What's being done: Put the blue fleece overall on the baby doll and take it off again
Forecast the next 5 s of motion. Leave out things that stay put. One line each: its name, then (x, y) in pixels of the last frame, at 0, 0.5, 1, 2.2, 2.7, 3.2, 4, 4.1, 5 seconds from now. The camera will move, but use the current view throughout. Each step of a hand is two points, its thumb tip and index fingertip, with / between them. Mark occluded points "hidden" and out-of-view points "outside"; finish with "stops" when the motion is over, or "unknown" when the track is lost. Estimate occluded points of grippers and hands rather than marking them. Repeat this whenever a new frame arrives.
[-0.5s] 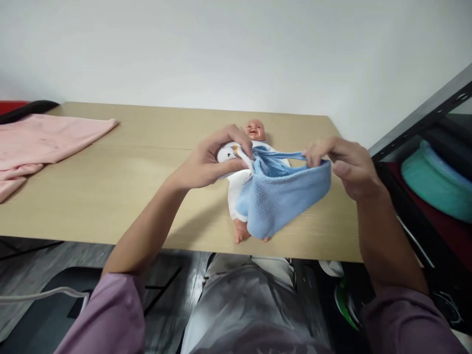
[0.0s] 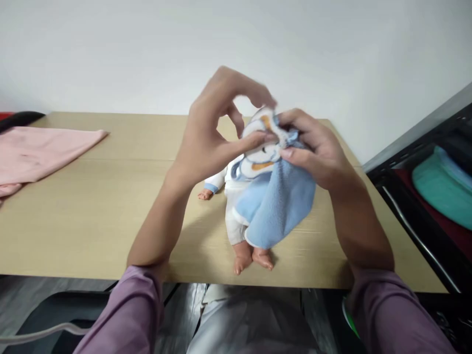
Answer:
blue fleece overall: (273, 187) (270, 172) (261, 169) (254, 176) (259, 174) (267, 168) (261, 177) (261, 184) (251, 221)
left hand: (277, 163)/(274, 105) (260, 124)/(250, 129) (258, 105)/(243, 122) (259, 151)/(261, 144) (250, 149)/(247, 143) (254, 168)/(244, 162) unknown
right hand: (274, 150)/(267, 129) (282, 153)/(298, 124) (273, 178)/(283, 160) unknown

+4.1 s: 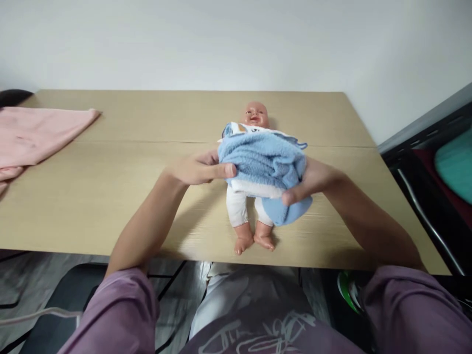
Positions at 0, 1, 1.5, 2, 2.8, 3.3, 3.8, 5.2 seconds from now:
blue fleece overall: (263, 165) (252, 205) (251, 195) (254, 220) (247, 201) (248, 187) (254, 194) (261, 200)
right hand: (277, 205)/(244, 170) (249, 204)/(247, 201) (247, 191)/(259, 196) (250, 221)/(256, 223) (250, 209)/(249, 192) (250, 201)/(250, 176) (280, 191)/(275, 181) (268, 205)/(268, 201)

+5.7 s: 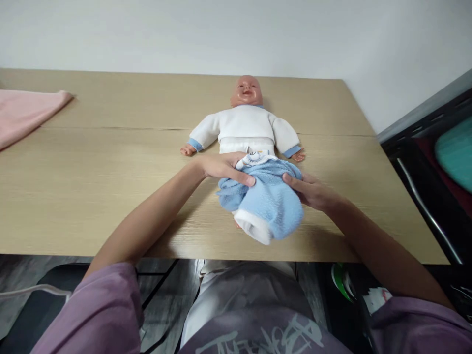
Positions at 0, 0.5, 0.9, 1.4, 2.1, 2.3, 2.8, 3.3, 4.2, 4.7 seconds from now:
blue fleece overall: (264, 195) (262, 182) (263, 181) (262, 180) (266, 178) (267, 197) (268, 207) (271, 206) (265, 190) (262, 193)
left hand: (257, 189)/(260, 181) (250, 190)/(263, 180) (266, 178)/(268, 177) (255, 191)/(273, 175) (269, 194)/(271, 180) (266, 189)/(270, 181) (262, 203)/(268, 189) (263, 206)/(273, 187) (264, 197)/(270, 182) (251, 201)/(259, 184)
right hand: (278, 176)/(267, 183) (283, 172)/(262, 170) (283, 197)/(268, 187) (294, 184)/(287, 187) (275, 176)/(276, 165) (268, 202)/(267, 189) (274, 218)/(275, 207) (289, 218)/(292, 213) (282, 201)/(288, 190) (279, 203)/(281, 189)

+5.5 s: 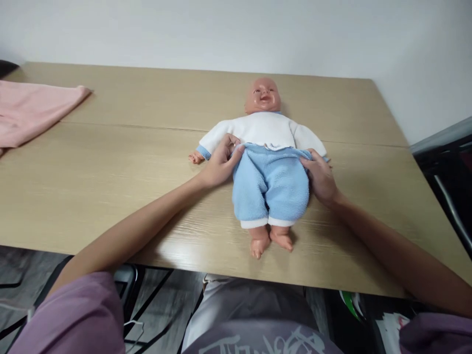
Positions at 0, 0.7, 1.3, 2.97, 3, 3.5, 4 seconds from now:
left hand: (248, 144)/(238, 148) (236, 155)/(233, 161) (256, 146)/(239, 143) (243, 158)/(238, 161) (243, 160)/(239, 161) (236, 145)/(230, 154) (241, 167)/(238, 163)
right hand: (295, 158)/(301, 164) (299, 158)/(296, 163) (281, 146)/(292, 141) (297, 160)/(298, 166) (297, 161)/(297, 166) (305, 150)/(299, 159) (300, 168)/(302, 169)

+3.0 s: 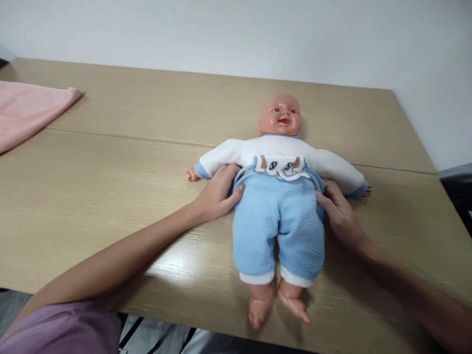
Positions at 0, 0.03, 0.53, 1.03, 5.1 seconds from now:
left hand: (249, 184)/(242, 183) (248, 186)/(243, 184) (241, 171)/(233, 175) (245, 193)/(242, 185) (226, 164)/(227, 166)
right hand: (311, 188)/(310, 192) (311, 190)/(310, 192) (320, 177)/(312, 184) (314, 196)/(315, 196) (327, 182)/(319, 186)

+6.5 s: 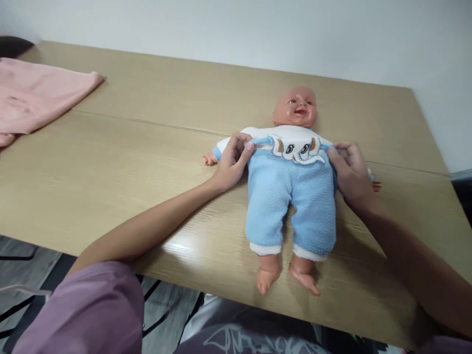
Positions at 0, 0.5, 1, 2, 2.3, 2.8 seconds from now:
left hand: (252, 145)/(251, 145) (252, 156)/(250, 152) (256, 166)/(256, 159) (243, 128)/(239, 138) (254, 125)/(246, 133) (269, 124)/(258, 129)
right hand: (326, 145)/(327, 149) (243, 148)/(239, 141) (248, 133)/(246, 126) (254, 141)/(265, 140) (259, 140)/(268, 139) (273, 129)/(282, 132)

